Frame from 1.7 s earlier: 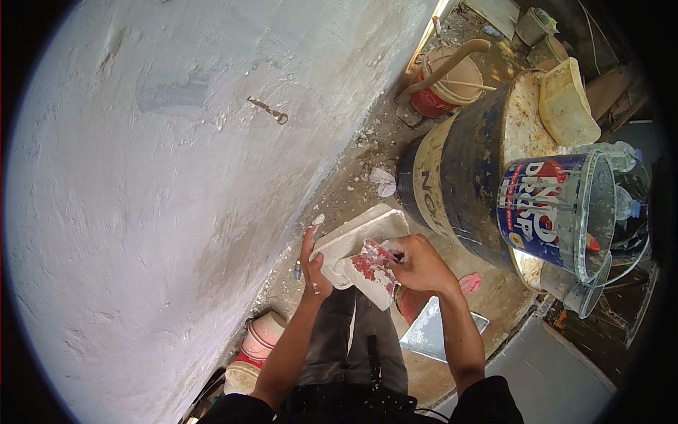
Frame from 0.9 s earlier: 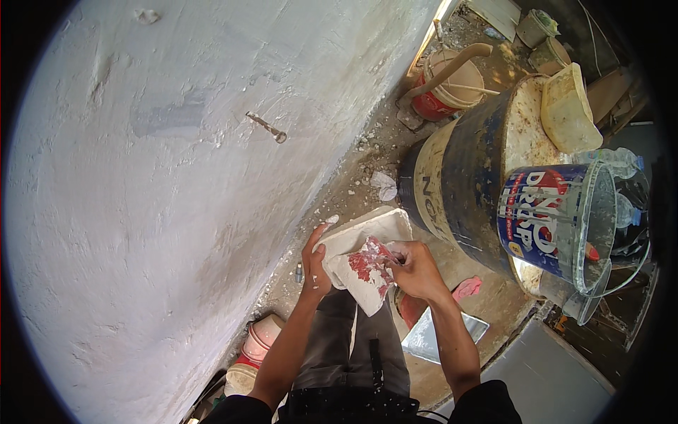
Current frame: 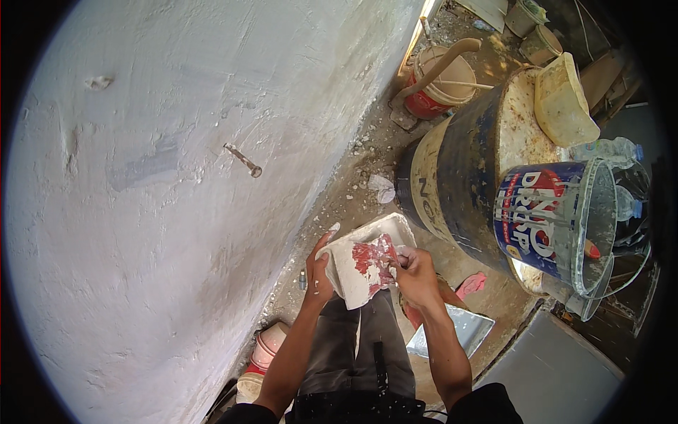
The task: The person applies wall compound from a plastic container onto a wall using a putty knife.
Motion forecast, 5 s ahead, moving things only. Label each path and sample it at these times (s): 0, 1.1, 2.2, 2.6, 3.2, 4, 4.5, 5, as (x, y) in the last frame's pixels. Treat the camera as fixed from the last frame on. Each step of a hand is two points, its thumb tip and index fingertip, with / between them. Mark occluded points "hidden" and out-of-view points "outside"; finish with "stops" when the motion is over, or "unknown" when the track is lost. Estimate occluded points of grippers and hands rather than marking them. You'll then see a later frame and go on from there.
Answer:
white rectangular plastic container: (367, 252) (352, 241) (317, 303) (318, 301) (312, 309) stops
red putty knife: (370, 263) (375, 253) (303, 182) (357, 180) (332, 166) (341, 180) (337, 164) (334, 163)
left hand: (323, 256)/(331, 234) (303, 241)/(312, 226) (285, 297)/(297, 289) (277, 296)/(292, 286) (269, 303)/(295, 296) stops
right hand: (389, 264)/(380, 256) (394, 263)/(387, 251) (302, 195)/(304, 191) (362, 193)/(365, 186) (334, 171)/(331, 169) (348, 197)/(346, 190) (342, 173)/(339, 169) (335, 172)/(333, 169)

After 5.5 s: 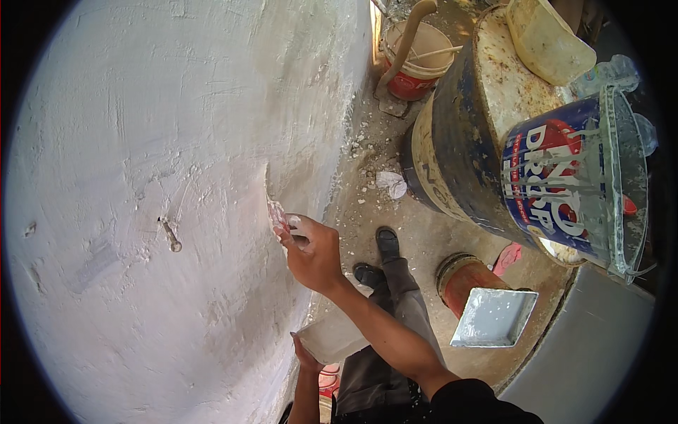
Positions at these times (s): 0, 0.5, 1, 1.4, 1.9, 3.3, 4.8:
white rectangular plastic container: (334, 336) (336, 336) (328, 341) (341, 324) (357, 331) (357, 316) (323, 311)
red putty knife: (276, 212) (325, 173) (254, 253) (406, 307) (406, 332) (366, 329) (372, 330)
left hand: (290, 334)/(317, 321) (290, 336)/(316, 324) (287, 337)/(314, 323) (287, 337)/(316, 314) (292, 349)/(326, 318) (304, 343)/(325, 317) (269, 338)/(298, 303)
right hand: (283, 229)/(282, 222) (337, 184)/(336, 183) (271, 280)/(269, 268) (432, 321)/(428, 311) (427, 341)/(419, 333) (379, 333)/(374, 324) (396, 346)/(382, 323)

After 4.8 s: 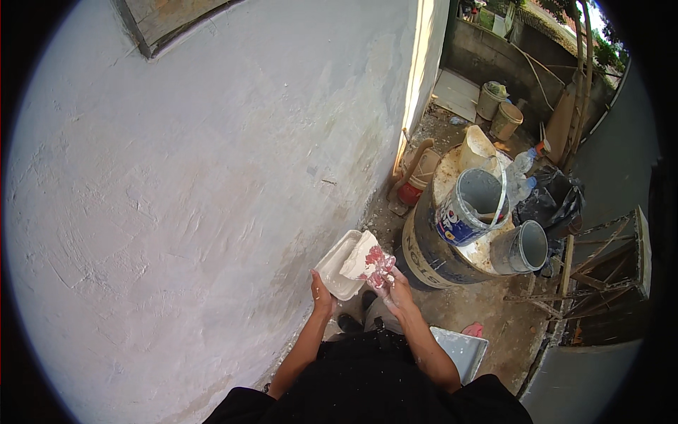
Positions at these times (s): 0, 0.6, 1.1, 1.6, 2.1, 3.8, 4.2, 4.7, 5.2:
white rectangular plastic container: (344, 265) (344, 247) (340, 250) (339, 247) hidden (332, 256) (334, 255) (337, 253) (331, 261)
red putty knife: (372, 262) (369, 229) (347, 173) (333, 141) (335, 112) (337, 160) (337, 170) (325, 103) (329, 169)
left hand: (311, 270)/(330, 263) (309, 252)/(328, 244) (303, 260)/(324, 249) (302, 257)/(323, 246) unknown
right hand: (382, 272)/(377, 262) (382, 241)/(377, 228) (361, 181)/(357, 170) (339, 137)/(335, 131) (355, 114)/(349, 104) (341, 162)/(345, 166) (342, 168)/(339, 163) (339, 100)/(335, 96) (332, 164)/(331, 162)

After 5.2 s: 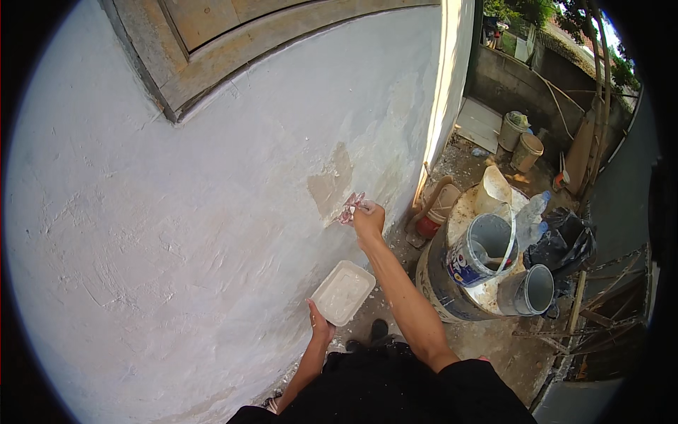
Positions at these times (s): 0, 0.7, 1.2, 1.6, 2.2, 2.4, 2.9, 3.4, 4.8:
red putty knife: (347, 209) (367, 173) (352, 197) (362, 144) (357, 210) (349, 194) (361, 171) (344, 221) (345, 176)
right hand: (350, 204)/(349, 202) (381, 174)/(377, 169) (359, 196)/(353, 190) (380, 144)/(373, 139) (365, 210)/(360, 205) (356, 192)/(351, 183) (376, 176)/(372, 171) (351, 222)/(347, 214) (363, 176)/(353, 167)

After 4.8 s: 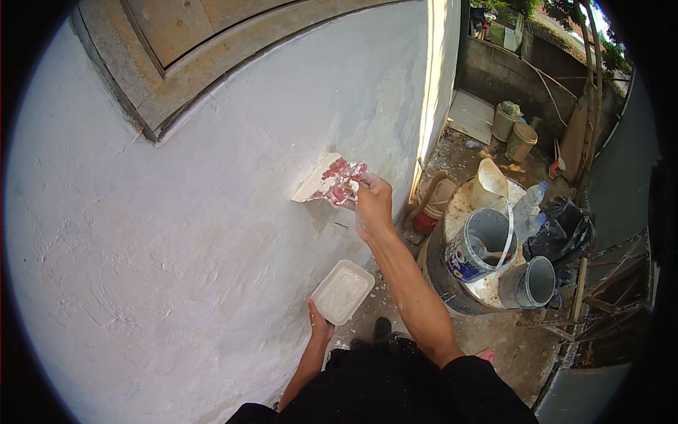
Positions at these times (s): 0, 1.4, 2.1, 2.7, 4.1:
red putty knife: (335, 181) (383, 262) (348, 231) (364, 236) (359, 239)
right hand: (353, 181)/(342, 172) (387, 265)/(383, 260) (348, 236)/(348, 237) (367, 243)/(366, 238) (367, 248)/(363, 240)

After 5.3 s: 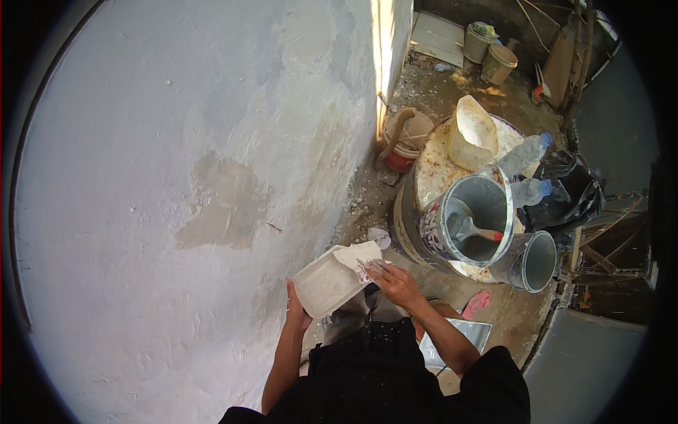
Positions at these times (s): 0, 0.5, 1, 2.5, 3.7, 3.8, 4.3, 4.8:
white rectangular plastic container: (329, 282) (332, 275) (329, 269) (339, 270) (341, 262) (343, 263) (325, 268) (326, 273)
red putty knife: (363, 263) (363, 275) (383, 258) (370, 275) (349, 290) (354, 289) (362, 268) (344, 133)
left hand: (288, 280)/(314, 273) (290, 277)/(314, 270) (286, 277)/(309, 264) (303, 284)/(311, 267) (304, 276)/(319, 265) (302, 275)/(321, 265) (286, 277)/(308, 263) (283, 285)/(304, 270)
right hand: (380, 282)/(366, 270) (378, 286)/(369, 276) (403, 266)/(392, 254) (378, 269)/(381, 262) (364, 279)/(358, 278) (368, 277)/(360, 278) (378, 270)/(366, 259) (350, 136)/(351, 131)

